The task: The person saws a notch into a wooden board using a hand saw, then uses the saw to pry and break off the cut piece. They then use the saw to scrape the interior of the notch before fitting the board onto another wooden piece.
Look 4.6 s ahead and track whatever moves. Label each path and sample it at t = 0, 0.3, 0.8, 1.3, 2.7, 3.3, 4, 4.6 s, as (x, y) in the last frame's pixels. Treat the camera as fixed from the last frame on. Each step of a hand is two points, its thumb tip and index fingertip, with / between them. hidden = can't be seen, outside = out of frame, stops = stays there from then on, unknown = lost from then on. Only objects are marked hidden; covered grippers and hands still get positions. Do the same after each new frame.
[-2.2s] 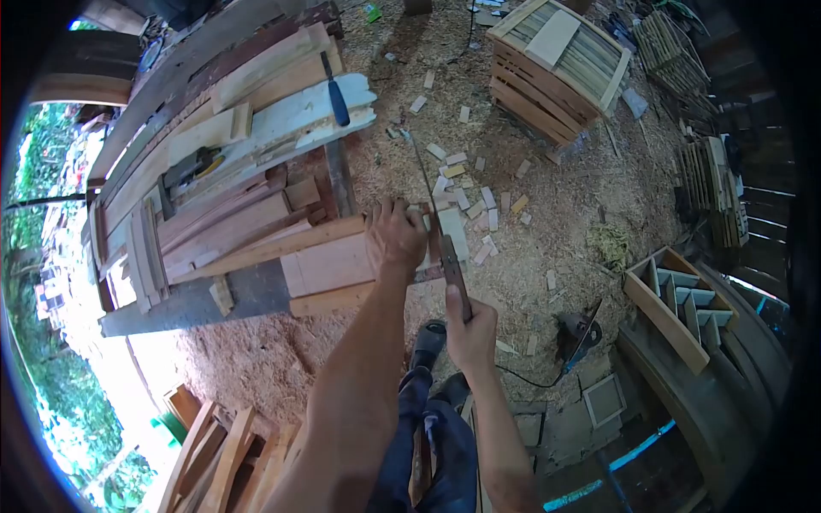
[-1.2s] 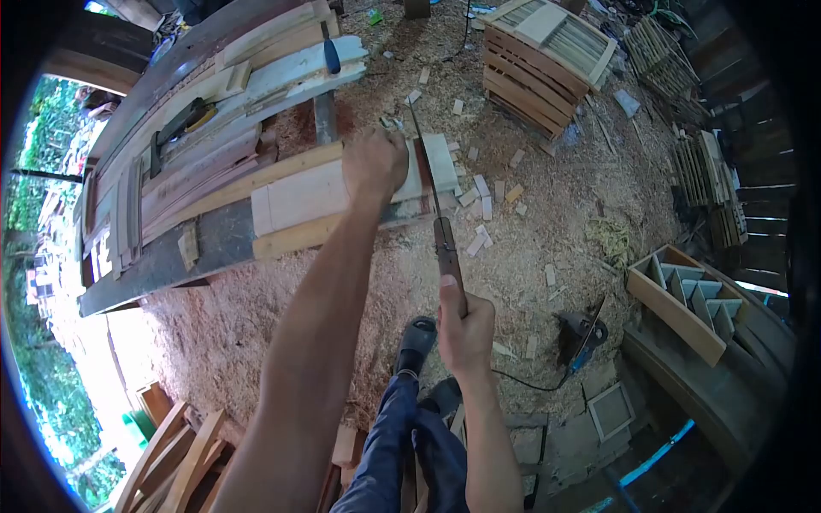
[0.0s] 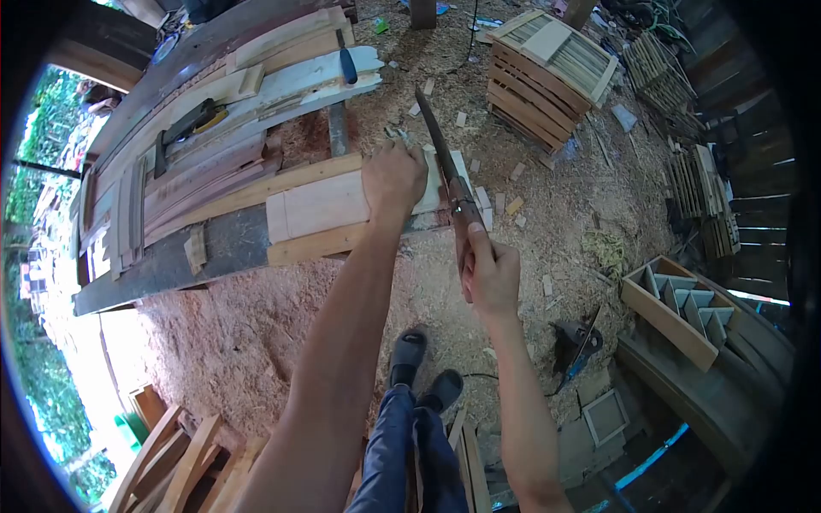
hand saw with wooden handle: (455, 186) (451, 193) (462, 263) (478, 234) (465, 286) (470, 304) (460, 285) (504, 334)
right hand: (472, 226)/(464, 272) (462, 239)/(459, 285) (467, 323)/(465, 357) (486, 279)/(480, 314) (470, 339)/(464, 372) (478, 364)/(472, 389) (459, 349)/(462, 360) (510, 416)/(504, 444)

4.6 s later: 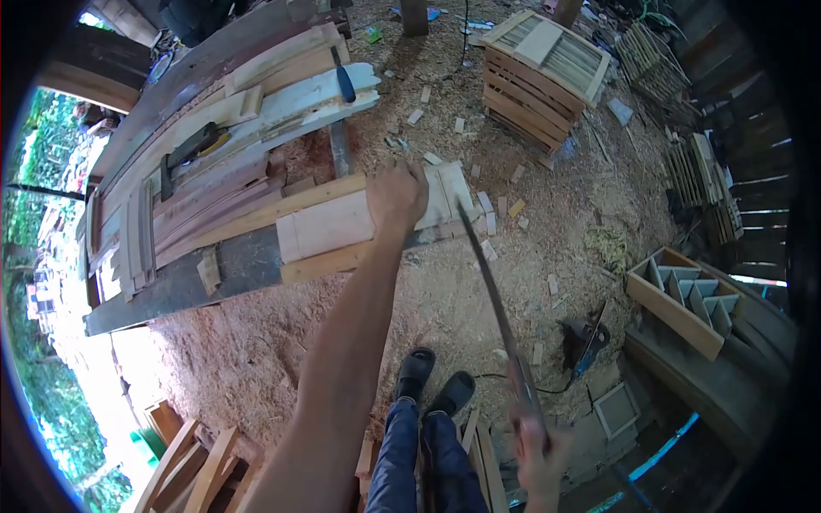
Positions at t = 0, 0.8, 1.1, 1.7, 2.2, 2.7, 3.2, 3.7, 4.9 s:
hand saw with wooden handle: (508, 340) (458, 234) (458, 235) (509, 357) (493, 142) (479, 144) (479, 140) (513, 95) (473, 115)
pale wooden board with saw cuts: (373, 212) (375, 215) (376, 212) (376, 213) (375, 213) (366, 209) (378, 216) (376, 182) (372, 186)
left hand: (412, 165)/(403, 175) (413, 166)/(404, 173) (413, 165)/(404, 175) (414, 167)/(406, 176) (409, 168)/(406, 170) (401, 179)/(397, 157) (285, 216)/(279, 241) (259, 208)/(265, 218) (378, 169)/(373, 156)
right hand: (516, 415)/(513, 441) (467, 290)/(467, 327) (465, 291)/(468, 327) (513, 432)/(503, 455) (473, 181)/(480, 196) (458, 189)/(463, 190) (458, 191)/(462, 182) (486, 155)/(495, 146) (455, 158)/(462, 157)

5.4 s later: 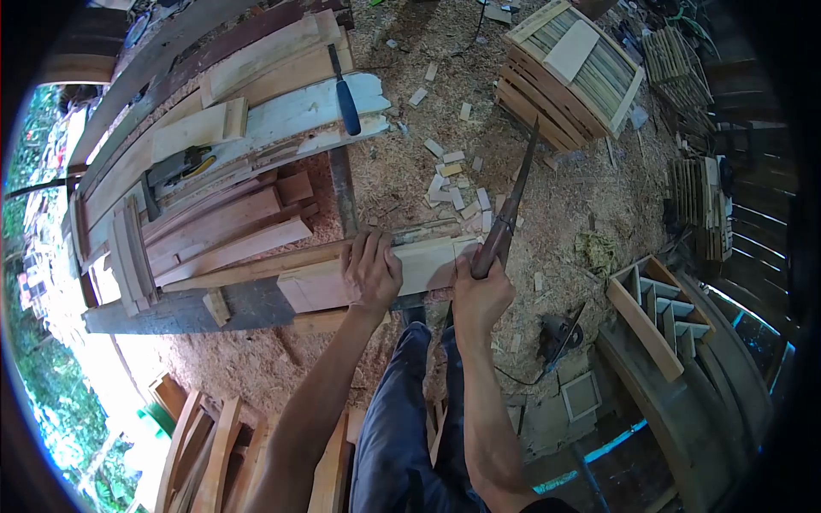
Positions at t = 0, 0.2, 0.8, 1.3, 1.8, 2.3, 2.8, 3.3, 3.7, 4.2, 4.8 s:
hand saw with wooden handle: (509, 209) (506, 208) (498, 231) (500, 277) (511, 251) (515, 250) (519, 242) (529, 285) (517, 301) (493, 311) (481, 287)
pale wooden board with saw cuts: (380, 273) (378, 274) (383, 279) (383, 285) (396, 285) (403, 284) (405, 285) (401, 284) (401, 280) (402, 273) (403, 273)
left hand: (386, 249)/(389, 232) (386, 248)/(388, 231) (425, 300)/(418, 243) (421, 301)/(424, 256) (437, 307)/(438, 257) (440, 295)/(441, 255) (433, 298)/(450, 264) (436, 299)/(449, 250) (450, 297)/(447, 245) (441, 227)/(419, 205) (434, 227)/(421, 227)
right hand: (466, 259)/(474, 258) (465, 259)/(477, 258) (473, 258)/(481, 268) (483, 252)/(486, 271) (495, 251)/(496, 268) (504, 261)/(494, 272) (502, 275)/(498, 271) (521, 335)/(512, 343) (525, 352)/(509, 369) (500, 364)/(492, 377) (487, 341)/(480, 360)

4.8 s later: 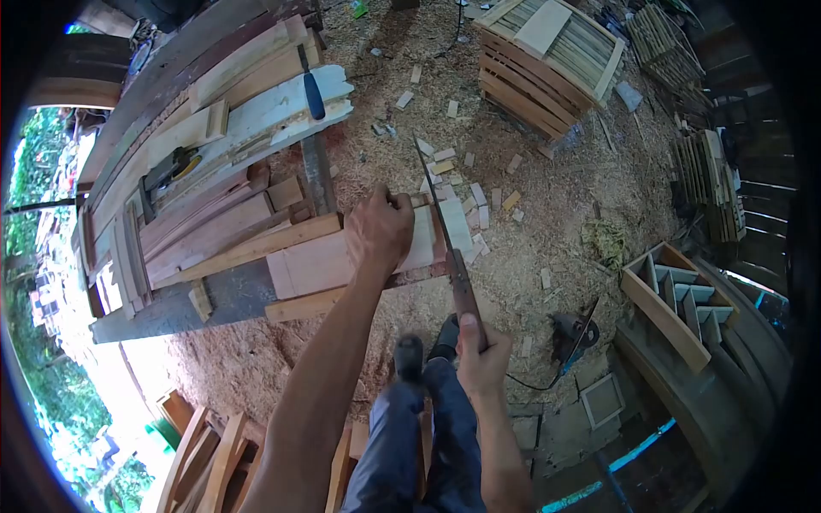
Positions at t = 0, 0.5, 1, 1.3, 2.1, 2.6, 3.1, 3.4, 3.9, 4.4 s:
hand saw with wooden handle: (452, 254) (464, 329) (447, 249) (444, 252) (464, 316) (444, 242) (458, 248) (486, 176) (488, 184) (492, 187)
right hand: (462, 316)/(460, 345) (470, 394)/(465, 408) (459, 303)/(456, 325) (453, 308)/(450, 321) (471, 382)/(469, 399) (457, 299)/(454, 326) (455, 312)/(461, 320) (456, 216)/(462, 227) (449, 219)/(463, 224) (445, 227)/(465, 224)

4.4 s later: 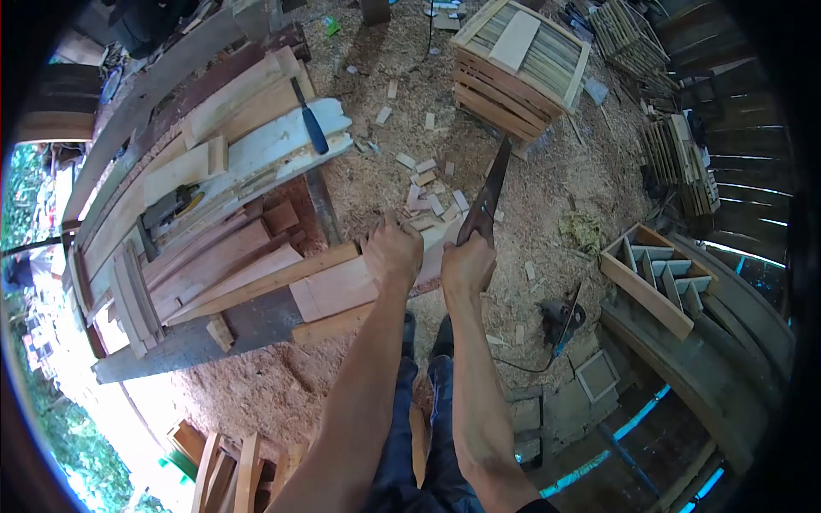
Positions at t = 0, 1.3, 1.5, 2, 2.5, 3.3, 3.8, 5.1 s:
hand saw with wooden handle: (485, 208) (456, 259) (458, 265) (470, 311) (469, 317) (454, 269) (506, 273) (491, 229)
right hand: (449, 245)/(465, 240) (477, 306)/(472, 333) (476, 312)/(469, 338) (487, 362)/(479, 378) (480, 368)/(481, 379) (466, 312)/(463, 328) (483, 327)/(480, 332) (458, 255)/(469, 258)

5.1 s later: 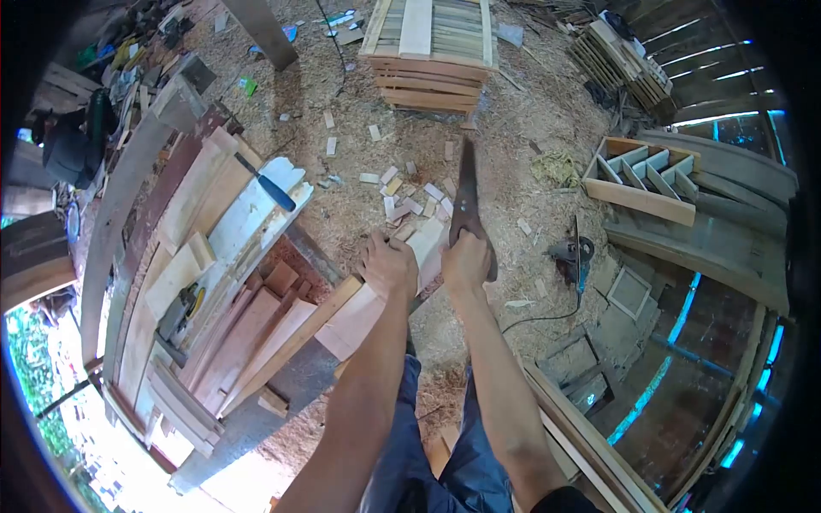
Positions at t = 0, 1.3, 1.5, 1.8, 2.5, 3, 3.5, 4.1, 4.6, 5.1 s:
hand saw with wooden handle: (466, 212) (472, 207) (472, 207) (469, 203) (465, 224) (471, 216) (489, 229) (480, 259) (492, 269) (491, 265)
pale wooden board with saw cuts: (382, 290) (388, 285) (388, 286) (395, 284) (399, 283) (397, 295) (376, 288) (386, 297) (399, 301) (398, 292)
left hand: (392, 243)/(384, 239) (445, 234)/(447, 222) (447, 232)/(448, 221) (443, 225)/(441, 213) (443, 228)/(431, 209) (430, 278)/(422, 237) (421, 259)/(406, 235) (424, 270)/(415, 249) (444, 275)/(421, 243) (454, 273)/(420, 237)
right hand: (447, 247)/(458, 245) (452, 259)/(456, 250) (452, 259)/(456, 249) (460, 248)/(468, 253) (457, 240)/(459, 244) (463, 243)/(460, 240) (505, 267)/(514, 285) (514, 293)/(516, 315) (525, 302)/(528, 323) (521, 300)/(521, 320)

